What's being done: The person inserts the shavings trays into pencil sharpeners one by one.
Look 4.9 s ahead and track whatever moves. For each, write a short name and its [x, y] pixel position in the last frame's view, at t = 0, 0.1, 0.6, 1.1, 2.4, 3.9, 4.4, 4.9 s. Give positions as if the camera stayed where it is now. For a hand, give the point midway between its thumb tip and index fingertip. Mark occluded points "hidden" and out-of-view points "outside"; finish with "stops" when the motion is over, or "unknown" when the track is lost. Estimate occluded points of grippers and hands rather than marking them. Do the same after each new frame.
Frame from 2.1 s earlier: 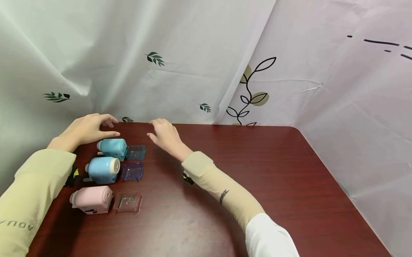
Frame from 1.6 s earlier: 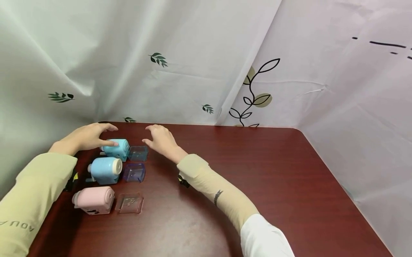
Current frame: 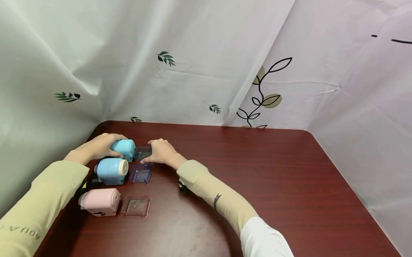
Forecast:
right hand: [139, 153] [140, 154] [141, 154] [140, 153] [134, 154] stops

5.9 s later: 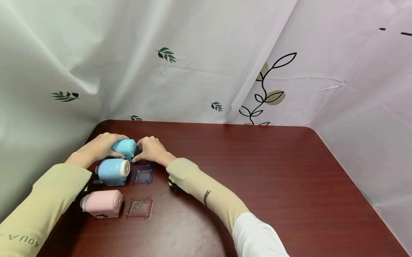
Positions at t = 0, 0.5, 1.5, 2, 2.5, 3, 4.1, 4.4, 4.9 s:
left hand: [120, 149] [121, 149] [120, 145] [120, 143] [119, 145] [117, 152] [114, 171] stops
right hand: [128, 155] [127, 155] [128, 154] [130, 150] [133, 149] [137, 151] [137, 172] [139, 176] [139, 177]

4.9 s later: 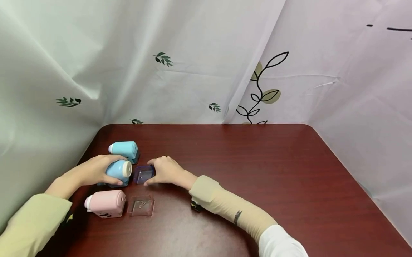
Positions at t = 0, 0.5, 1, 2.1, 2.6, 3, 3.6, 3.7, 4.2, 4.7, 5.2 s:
translucent purple-blue shavings tray: [144, 174] [143, 175] [142, 175] [138, 173] [136, 174] [135, 174] stops
right hand: [140, 177] [141, 176] [140, 176] [135, 176] [129, 177] [128, 177] [125, 177] [125, 178] [124, 180] [120, 178] [120, 179]

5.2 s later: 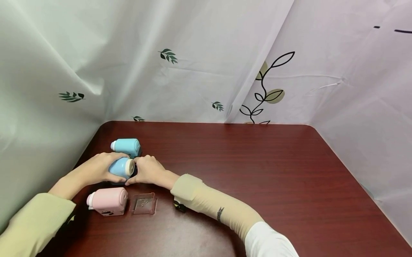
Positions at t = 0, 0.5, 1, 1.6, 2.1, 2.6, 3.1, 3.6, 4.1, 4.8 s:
right hand: [122, 177] [123, 178] [122, 178] [123, 177] [124, 177] [122, 177] [123, 177] [123, 177] [123, 178] [130, 173]

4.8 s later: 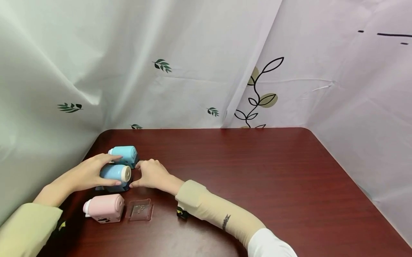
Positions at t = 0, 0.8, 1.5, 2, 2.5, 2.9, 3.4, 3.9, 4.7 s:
left hand: [114, 172] [108, 180] [106, 198] [107, 206] [110, 208] [112, 208] stops
right hand: [127, 178] [126, 180] [123, 194] [123, 206] [127, 210] [131, 210] [134, 212] [139, 216] [139, 214]

